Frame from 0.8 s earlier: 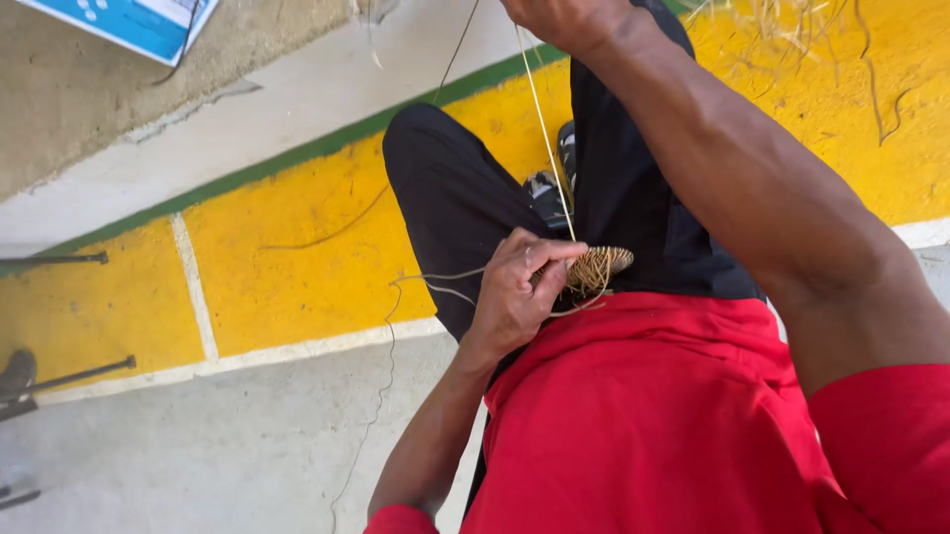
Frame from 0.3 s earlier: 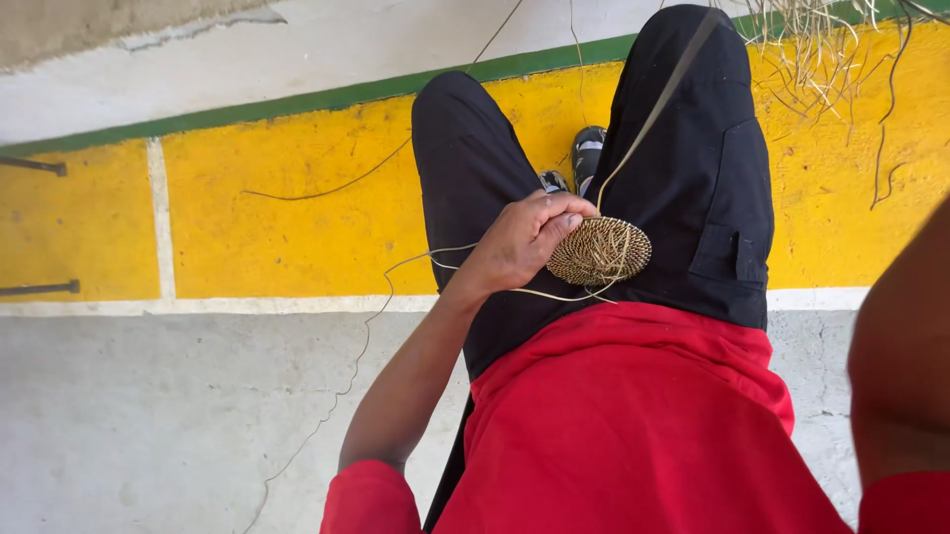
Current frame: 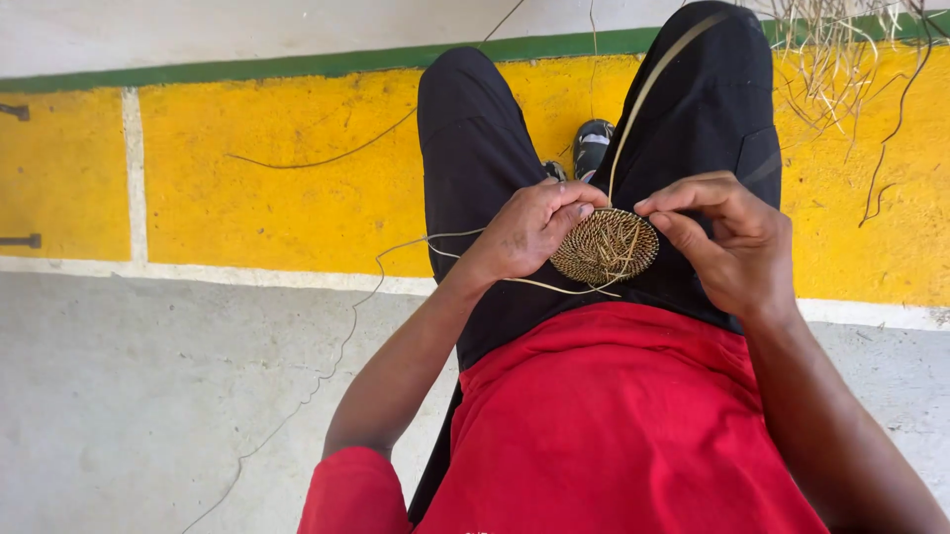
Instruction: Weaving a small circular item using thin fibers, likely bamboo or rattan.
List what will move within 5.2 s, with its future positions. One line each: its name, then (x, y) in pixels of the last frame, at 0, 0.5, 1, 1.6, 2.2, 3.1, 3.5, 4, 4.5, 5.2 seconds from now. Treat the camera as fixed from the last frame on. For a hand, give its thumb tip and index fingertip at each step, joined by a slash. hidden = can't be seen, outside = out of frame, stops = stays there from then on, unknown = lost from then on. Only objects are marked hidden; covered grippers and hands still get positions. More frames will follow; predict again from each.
small round woven rattan piece: (604, 246) (600, 248) (593, 256) (612, 287) (618, 294) (610, 293) (625, 293) (631, 290) (614, 278) (609, 274)
long pale weaving strand: (661, 62) (688, 40) (765, 107) (714, 384) (658, 394) (694, 249) (603, 220) (732, 138) (754, 84) (737, 162)
left hand: (590, 208)/(603, 202) (591, 212)/(604, 205) (598, 225)/(609, 208) (588, 294)/(608, 268) (602, 315)/(606, 302) (590, 283)/(593, 276) (608, 297)/(609, 288) (606, 274)/(618, 260) (604, 260)/(615, 240) (600, 257)/(609, 238)
right hand: (654, 219)/(661, 208) (626, 217)/(633, 210) (615, 238)/(619, 227) (639, 272)/(627, 259) (614, 228)/(616, 223) (598, 219)/(582, 220) outside/(541, 12) (690, 110)/(705, 87) (652, 276)/(680, 226) (635, 275)/(639, 261)

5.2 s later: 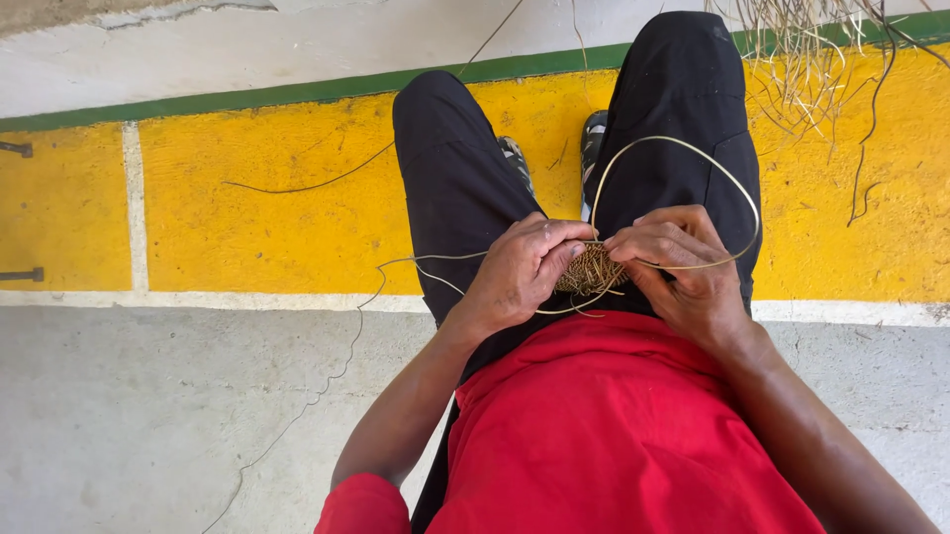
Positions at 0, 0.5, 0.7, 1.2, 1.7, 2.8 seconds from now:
small round woven rattan piece: (591, 267) (584, 265) (580, 264) (568, 289) (558, 304) (572, 251)
long pale weaving strand: (705, 154) (734, 154) (635, 100) (657, 127) (659, 171) (582, 99)
small wooden-handled knife: hidden hidden hidden outside outside (651, 167)
left hand: (581, 250)/(589, 232) (583, 242)/(589, 230) (574, 246)/(575, 236) (559, 297)/(555, 284) (552, 313)/(545, 300) (564, 251)/(553, 234)
right hand: (616, 267)/(618, 253) (602, 260)/(602, 242) (643, 168)/(642, 155) outside outside (663, 193)/(653, 151)

